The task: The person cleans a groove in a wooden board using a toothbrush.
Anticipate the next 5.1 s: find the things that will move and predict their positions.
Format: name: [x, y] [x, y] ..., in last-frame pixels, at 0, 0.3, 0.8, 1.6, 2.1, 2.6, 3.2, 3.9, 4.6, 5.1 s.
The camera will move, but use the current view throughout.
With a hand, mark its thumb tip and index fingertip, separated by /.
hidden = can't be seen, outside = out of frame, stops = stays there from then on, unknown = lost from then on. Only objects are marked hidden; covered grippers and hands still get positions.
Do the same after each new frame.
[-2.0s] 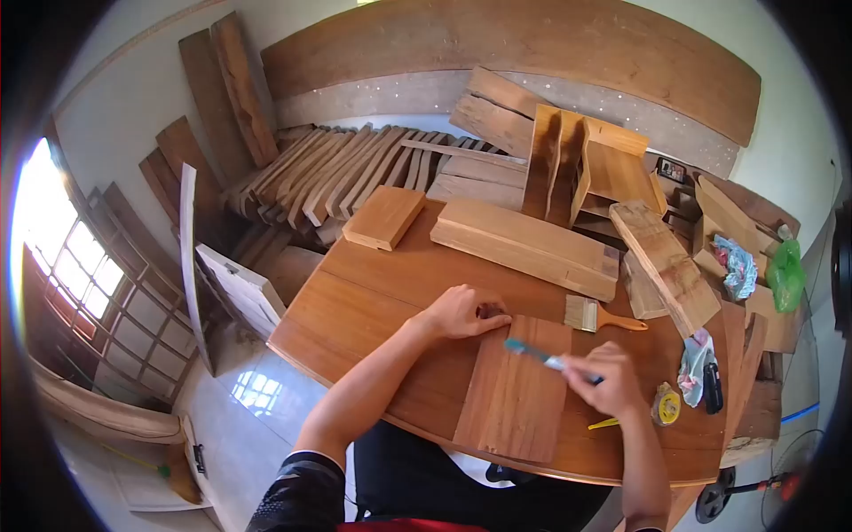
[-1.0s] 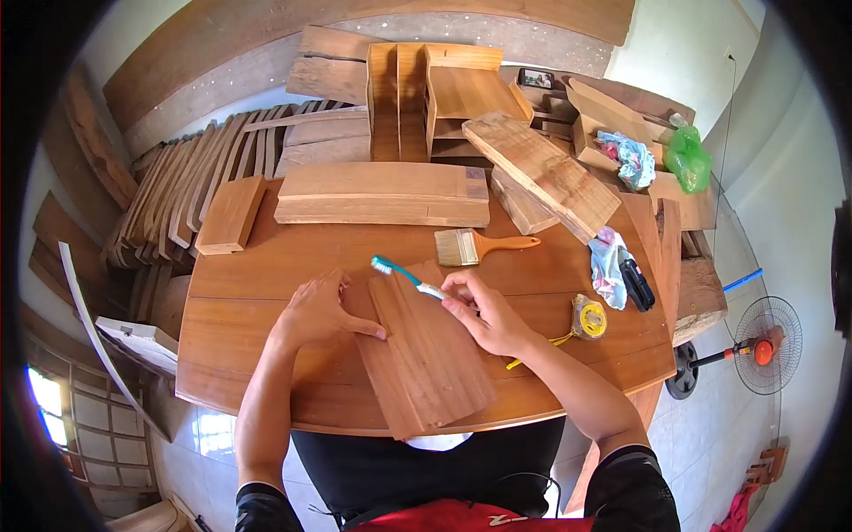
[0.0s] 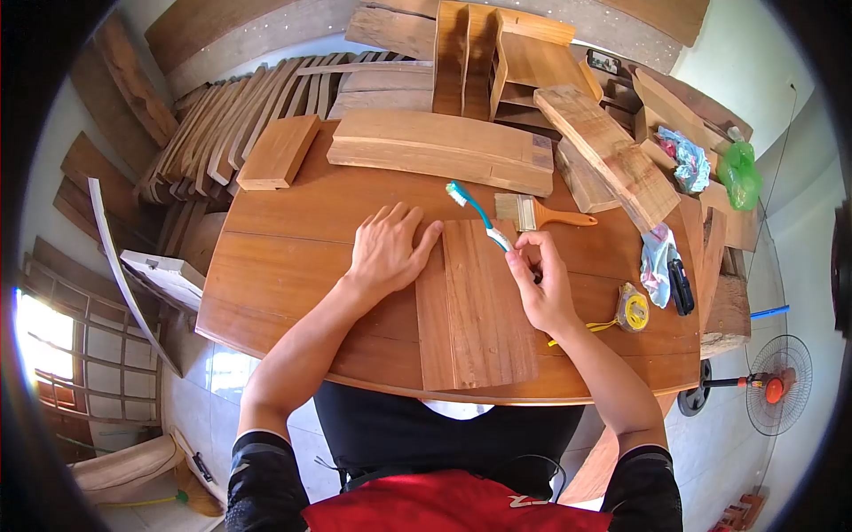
grooved reddish-brown wooden board: [474, 305] [474, 305] [480, 304] [462, 291] stops
teal and white toothbrush: [491, 229] [494, 226] [496, 223] [487, 256] [515, 228] [510, 225] [516, 232] [526, 225] [535, 221] [530, 233]
left hand: [436, 222]/[414, 230] [405, 193]/[413, 222] [437, 225]/[433, 219] [416, 209]/[414, 205] [417, 212]/[418, 208] [416, 212]/[415, 206] [413, 211]/[411, 203] stops
right hand: [512, 254]/[520, 248] [514, 252]/[523, 246] [517, 251]/[518, 239] [514, 270]/[510, 255] [536, 249]/[535, 238] [530, 251]/[525, 241] [531, 266]/[527, 254] [544, 262]/[538, 250] stops

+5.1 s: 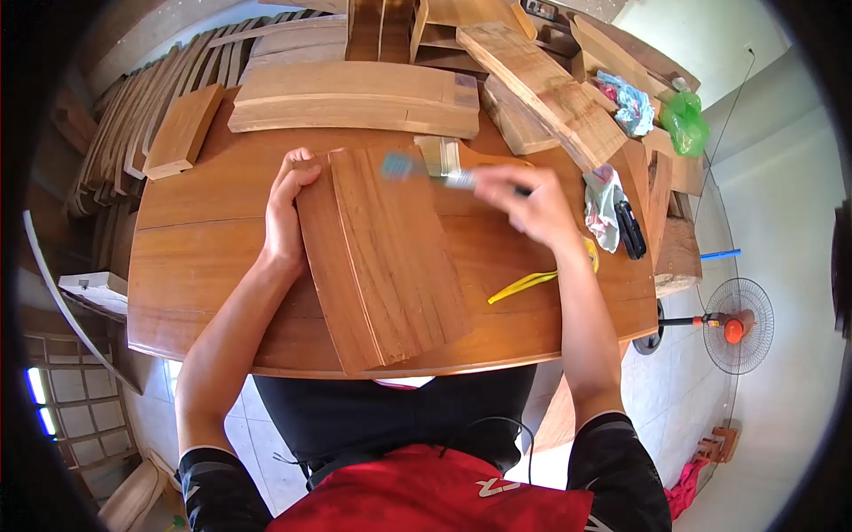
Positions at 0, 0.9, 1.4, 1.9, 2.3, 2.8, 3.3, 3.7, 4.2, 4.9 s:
grooved reddish-brown wooden board: [381, 255] [367, 250] [365, 252] [384, 273] [374, 266] [373, 266] [377, 267] [372, 267] stops
teal and white toothbrush: [454, 178] [453, 160] [426, 170] [427, 193] [452, 159] [406, 191] [418, 185] [403, 197] [449, 170] [407, 201]
left hand: [310, 168]/[312, 163] [295, 171]/[300, 153] [291, 170]/[298, 152] [329, 183]/[331, 169] [315, 177]/[315, 163] [319, 174]/[320, 161] [322, 176]/[322, 163] [322, 175]/[324, 162] [313, 172]/[313, 164] [311, 171]/[312, 159]
right hand: [475, 207]/[468, 193] [478, 177]/[467, 157] [461, 179]/[448, 159] [459, 194]/[445, 176] [472, 171]/[466, 152] [436, 195]/[426, 176] [445, 194]/[438, 175] [432, 202]/[423, 183] [470, 179]/[465, 160] [437, 206]/[425, 184]

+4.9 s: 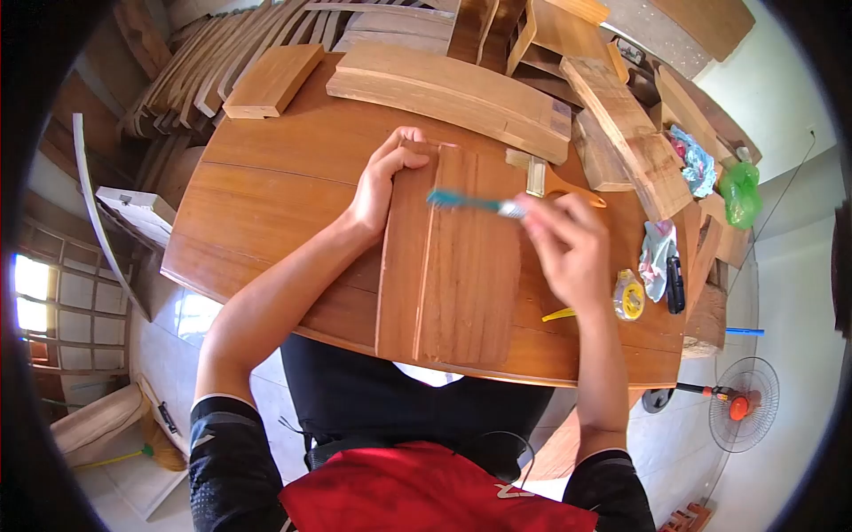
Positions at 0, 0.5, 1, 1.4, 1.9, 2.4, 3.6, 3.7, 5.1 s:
teal and white toothbrush: [505, 207] [501, 213] [515, 201] [529, 207] [509, 220] [482, 251] [535, 191] [532, 195] [488, 200]
right hand: [530, 219]/[526, 197] [531, 225]/[527, 203] [535, 229]/[533, 198] [547, 221]/[546, 202] [528, 239]/[533, 225] [510, 266]/[507, 251] [548, 215]/[550, 201] [536, 227]/[537, 210] [512, 218]/[517, 195]

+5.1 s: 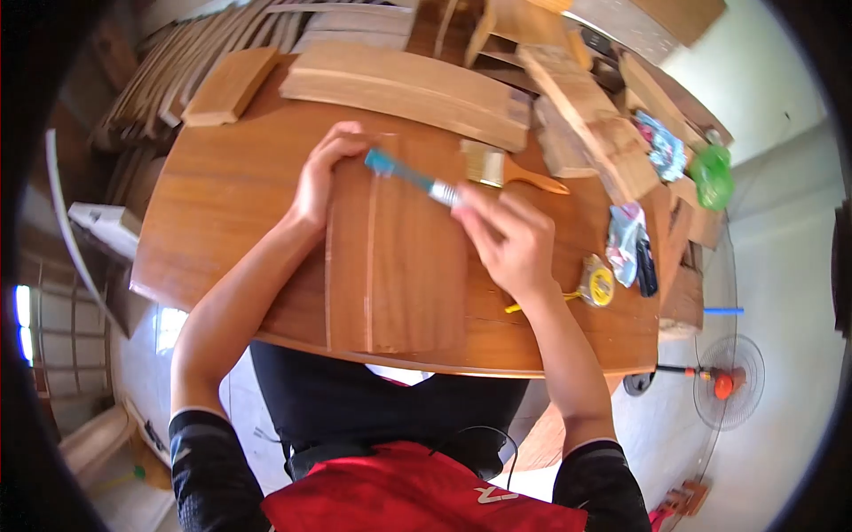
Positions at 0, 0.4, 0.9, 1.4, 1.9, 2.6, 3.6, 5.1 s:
grooved reddish-brown wooden board: [397, 247] [401, 248] [410, 257] [412, 261] [411, 259] [405, 259] [396, 242] [390, 227]
teal and white toothbrush: [439, 192] [407, 214] [412, 206] [422, 187] [422, 211] [418, 255] [402, 289] [445, 243]
left hand: [357, 139]/[364, 132] [337, 122]/[356, 130] [353, 133]/[375, 148] [347, 127]/[377, 145] [348, 132]/[380, 154] [377, 140]/[381, 150] [355, 128]/[369, 137] [338, 118]/[366, 124]
right hand: [465, 208]/[469, 184] [445, 235]/[432, 211] [447, 227]/[436, 200] [448, 218]/[441, 193] [453, 233]/[445, 208] [457, 269]/[441, 251] [441, 294]/[422, 282] [473, 254]/[466, 234]

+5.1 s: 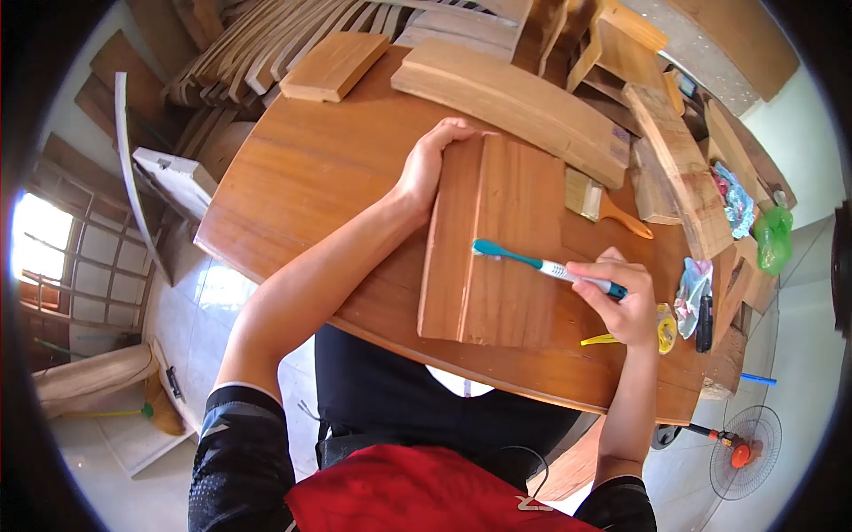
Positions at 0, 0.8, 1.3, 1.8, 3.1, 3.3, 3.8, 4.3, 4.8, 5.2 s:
grooved reddish-brown wooden board: [493, 241] [496, 243] [493, 239] [495, 241] [505, 255] stops
teal and white toothbrush: [550, 269] [545, 286] [559, 261] [562, 254] [564, 214] [561, 220] [592, 216] [597, 208] [602, 216] [605, 226]
left hand: [460, 122]/[484, 134] [471, 126]/[487, 137] [467, 134]/[469, 139] [466, 129]/[469, 133] [475, 139]/[478, 143] [474, 138]/[479, 139] [475, 139]/[479, 143] [474, 140]/[475, 143] [477, 136]/[495, 145] [478, 133]/[496, 144]
right hand: [573, 285]/[571, 265] [574, 315]/[566, 296] [584, 281]/[579, 265] [585, 274]/[582, 254] [589, 242]/[586, 221] [584, 247]/[579, 226] [605, 251]/[604, 228] [612, 239]/[613, 220] [618, 243]/[618, 223] [620, 251]/[618, 232]

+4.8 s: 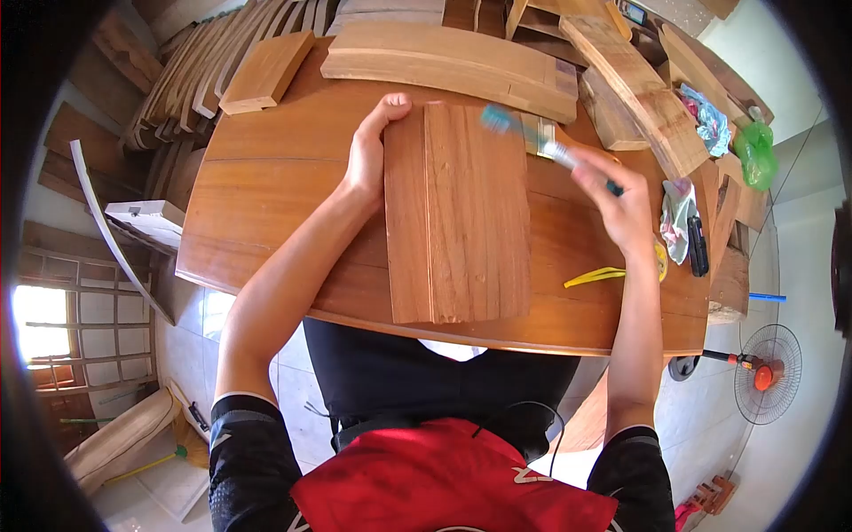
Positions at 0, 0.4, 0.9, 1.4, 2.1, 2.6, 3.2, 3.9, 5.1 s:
teal and white toothbrush: [554, 150] [560, 160] [571, 149] [562, 167] [539, 185] [536, 182] [535, 227] [564, 181] [551, 255]
left hand: [401, 101]/[424, 105] [401, 98]/[424, 104] [401, 98]/[412, 103] [400, 96]/[429, 101] [397, 97]/[410, 101] [396, 96]/[414, 99] [397, 98]/[405, 105] [394, 83]/[410, 105] [389, 93]/[405, 109]
right hand: [577, 174]/[573, 155] [582, 183]/[576, 164] [590, 173]/[588, 153] [581, 192]/[573, 175] [566, 199]/[559, 179] [560, 208]/[551, 189] [563, 224]/[556, 207] [590, 184]/[585, 170] [574, 241]/[568, 227]

